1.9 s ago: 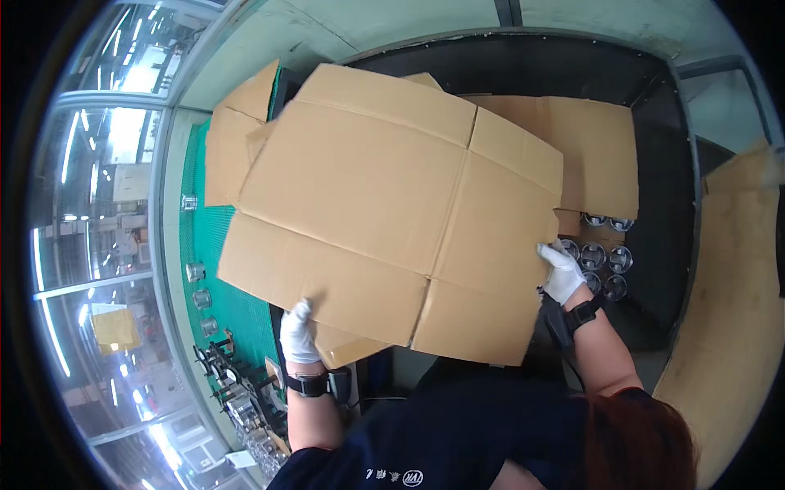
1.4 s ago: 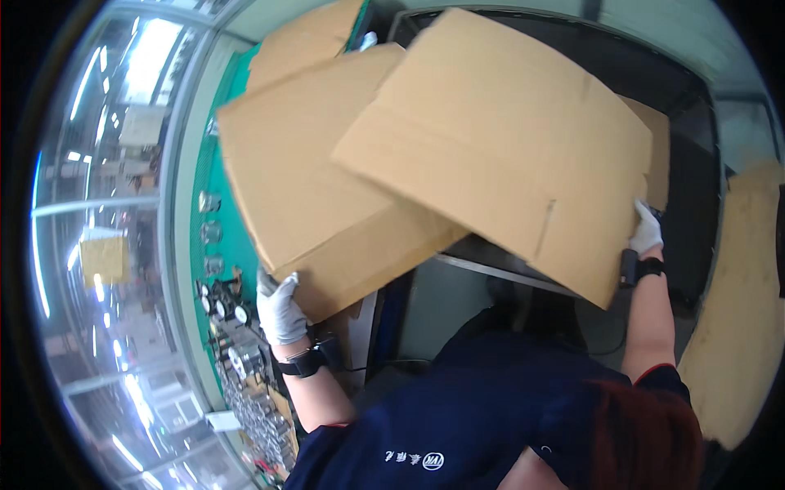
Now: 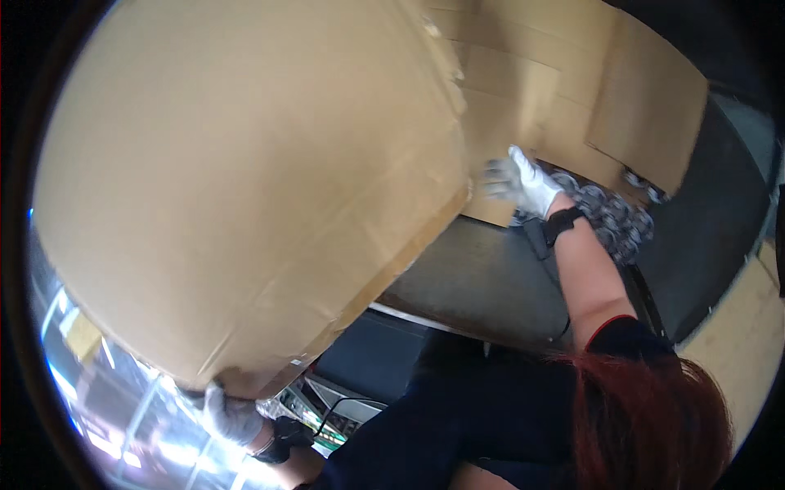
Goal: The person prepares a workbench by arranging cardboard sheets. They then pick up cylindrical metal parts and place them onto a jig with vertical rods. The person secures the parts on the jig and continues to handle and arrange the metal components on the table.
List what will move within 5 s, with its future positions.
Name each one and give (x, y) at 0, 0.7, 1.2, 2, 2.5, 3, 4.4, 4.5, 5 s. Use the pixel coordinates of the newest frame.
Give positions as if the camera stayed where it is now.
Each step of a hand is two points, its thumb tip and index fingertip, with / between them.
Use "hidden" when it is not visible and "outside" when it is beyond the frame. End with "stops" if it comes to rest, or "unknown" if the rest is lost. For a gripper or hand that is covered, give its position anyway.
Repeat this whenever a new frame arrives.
taped cardboard sheet with ragged edge: (245, 190) (612, 175) (604, 189) (365, 466) (186, 436) (152, 114) (116, 105) stops
small cardboard sheet: (118, 85) (118, 85) (118, 85) (112, 107) hidden hidden (109, 193) (99, 211) (103, 347)
left hand: (206, 389)/(176, 358) (352, 286)/(347, 275) (179, 228)/(178, 226) (175, 126)/(157, 103) (60, 214)/(59, 207) (64, 288)/(58, 293) (186, 190)/(183, 178) (171, 203)/(166, 194) (195, 335)/(189, 335)
right hand: (513, 145)/(485, 163) (620, 261)/(625, 254) (647, 262)/(648, 255) (600, 479)/(633, 446) outside (186, 261)/(215, 213) (296, 283)/(319, 259) (282, 284)/(309, 258) (214, 275)/(258, 218)

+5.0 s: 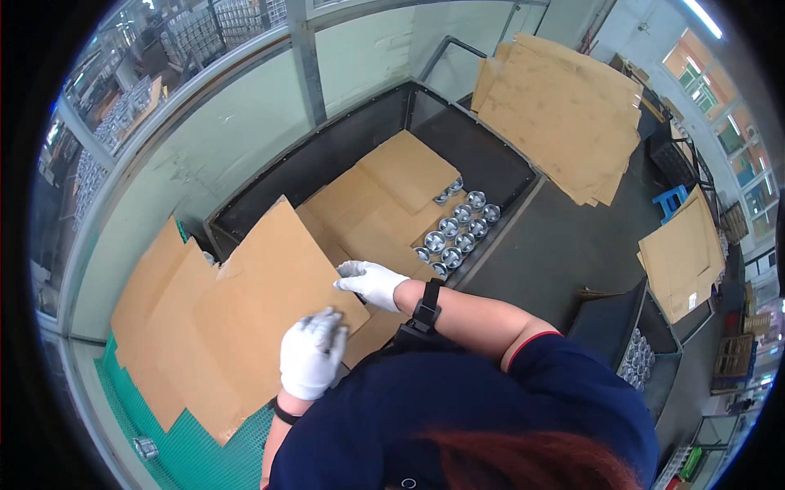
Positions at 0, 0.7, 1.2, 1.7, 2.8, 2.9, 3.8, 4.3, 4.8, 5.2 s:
small cardboard sheet: (270, 306) (264, 316) (199, 311) (203, 311) (417, 150) (433, 160) (448, 223) (449, 240) (454, 230) (454, 226)
left hand: (341, 331)/(337, 318) (281, 371)/(264, 343) (204, 366)/(189, 348) (212, 358)/(210, 371) (464, 200)/(468, 176) (485, 210)/(488, 187) (431, 255)/(425, 260) (431, 278)/(424, 282) (438, 262)/(434, 273) (442, 257)/(428, 266)
right hand: (332, 287)/(334, 272) (371, 282)/(366, 283) (514, 268)/(511, 268) (545, 276)/(545, 278) (474, 173)/(457, 177) (467, 171)/(455, 174) (516, 193)/(516, 193) (519, 193)/(515, 191) stops

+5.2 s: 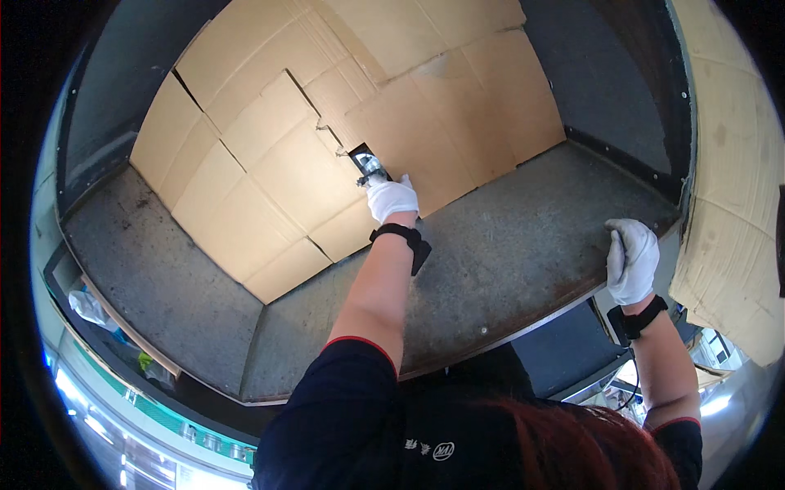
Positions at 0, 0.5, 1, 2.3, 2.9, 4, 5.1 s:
taped cardboard sheet with ragged edge: (103, 356) (103, 356) (103, 356) (103, 356) (103, 356) (101, 376) (220, 306)
small cardboard sheet: (456, 120) (453, 114) (513, 61) stops
left hand: (407, 175)/(379, 177) (437, 198)/(426, 173) unknown
right hand: (617, 234)/(612, 224) (618, 229)/(612, 220) (586, 221)/(592, 215) (593, 275)/(590, 266) (548, 256)/(550, 241) (544, 285)/(549, 273) (348, 283)/(348, 221)

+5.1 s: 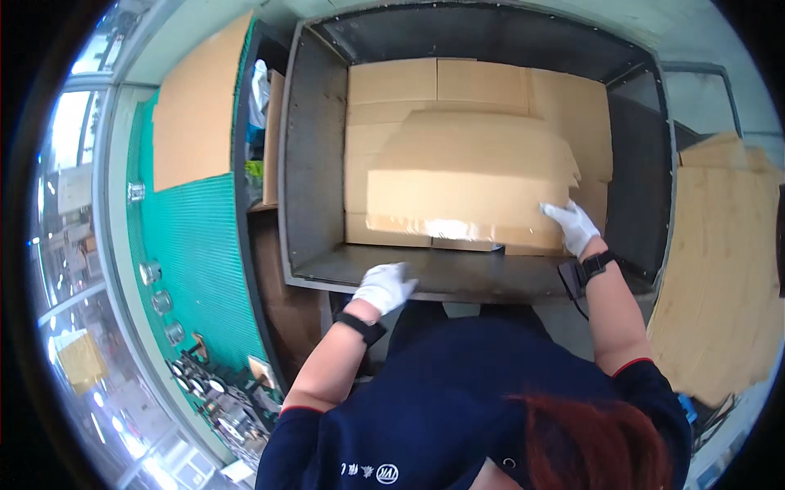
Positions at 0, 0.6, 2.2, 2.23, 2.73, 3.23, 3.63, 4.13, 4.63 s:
taped cardboard sheet with ragged edge: (472, 178) (530, 198) (530, 178) (530, 177) (528, 198) (528, 198) (528, 198) hidden hidden
left hand: (417, 282)/(407, 270) (405, 280)/(403, 280) (406, 290)/(404, 283) (407, 291)/(403, 283) (409, 277)/(403, 279) (437, 337)/(435, 332) (379, 421)/(379, 415) (370, 440)/(372, 434) (264, 441)/(247, 439)
right hand: (545, 207)/(541, 197) (574, 249)/(588, 251) (518, 190)/(520, 154) (518, 190)/(520, 154) (543, 233)/(547, 225) outside outside (300, 467)/(296, 463) (260, 405)/(252, 392)

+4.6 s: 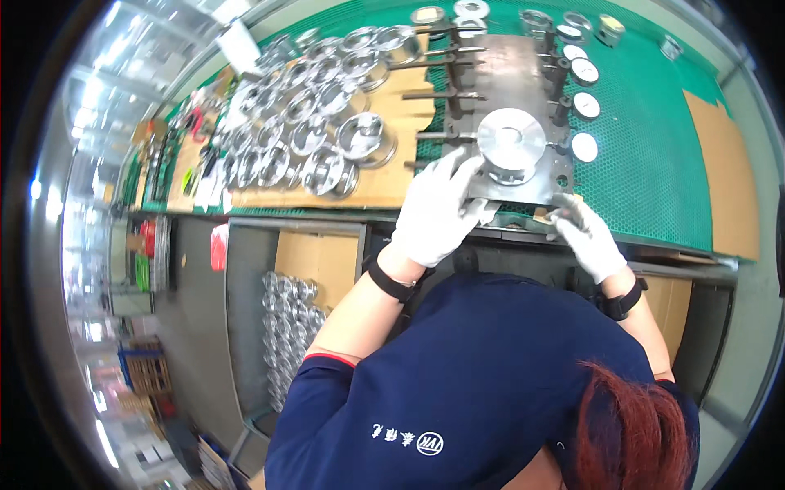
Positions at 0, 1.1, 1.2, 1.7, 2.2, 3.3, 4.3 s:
metal piston: (510, 145) (522, 125) (521, 124) (566, 141) (626, 96) (595, 66) (595, 66)
metal piston: (329, 173) (329, 173) (329, 173) (329, 173) (330, 173) (428, 150) (520, 138)
left hand: (482, 204)/(480, 162) (506, 163)/(511, 134) (507, 162)/(511, 134) (546, 162)/(544, 119) (345, 167)/(322, 135) (407, 128)/(424, 132) (520, 171)/(509, 114)
right hand: (556, 223)/(554, 198) (534, 197)/(545, 167) (534, 197)/(545, 165) (571, 180)/(587, 124) (635, 103)/(627, 108) (520, 189)/(515, 132) (530, 205)/(542, 174)

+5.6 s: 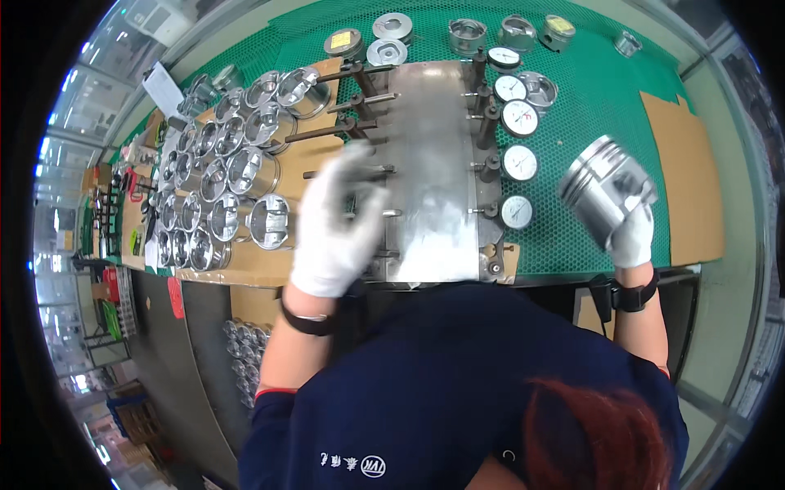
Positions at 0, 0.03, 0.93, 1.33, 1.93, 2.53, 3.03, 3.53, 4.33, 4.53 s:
metal piston: (607, 190) (613, 177) (568, 102) stops
metal piston: (273, 222) (273, 222) (273, 246) (375, 252) (428, 230) (435, 205) (444, 237) (623, 149) (600, 113) (600, 113)
metal piston: (229, 217) (229, 217) (229, 217) (229, 217) (229, 217) (229, 217) (229, 217) (229, 217) (234, 220) (247, 236)
left hand: (393, 213)/(379, 164) (357, 202)/(334, 161) (269, 227)/(256, 231) (335, 235)/(360, 228) (427, 260)/(420, 202) (435, 236)/(425, 177) (434, 239)/(431, 199) (346, 230)/(336, 200) (256, 222)/(239, 219) (259, 217)/(247, 219)
right hand: (620, 183)/(602, 172) (626, 175)/(609, 169) (606, 138)/(594, 133) (463, 297)/(460, 205) (449, 267)/(462, 202) (457, 269)/(478, 223) (463, 266)/(485, 208) (634, 157)/(623, 165) (626, 152)/(617, 152) (607, 178)/(598, 168)

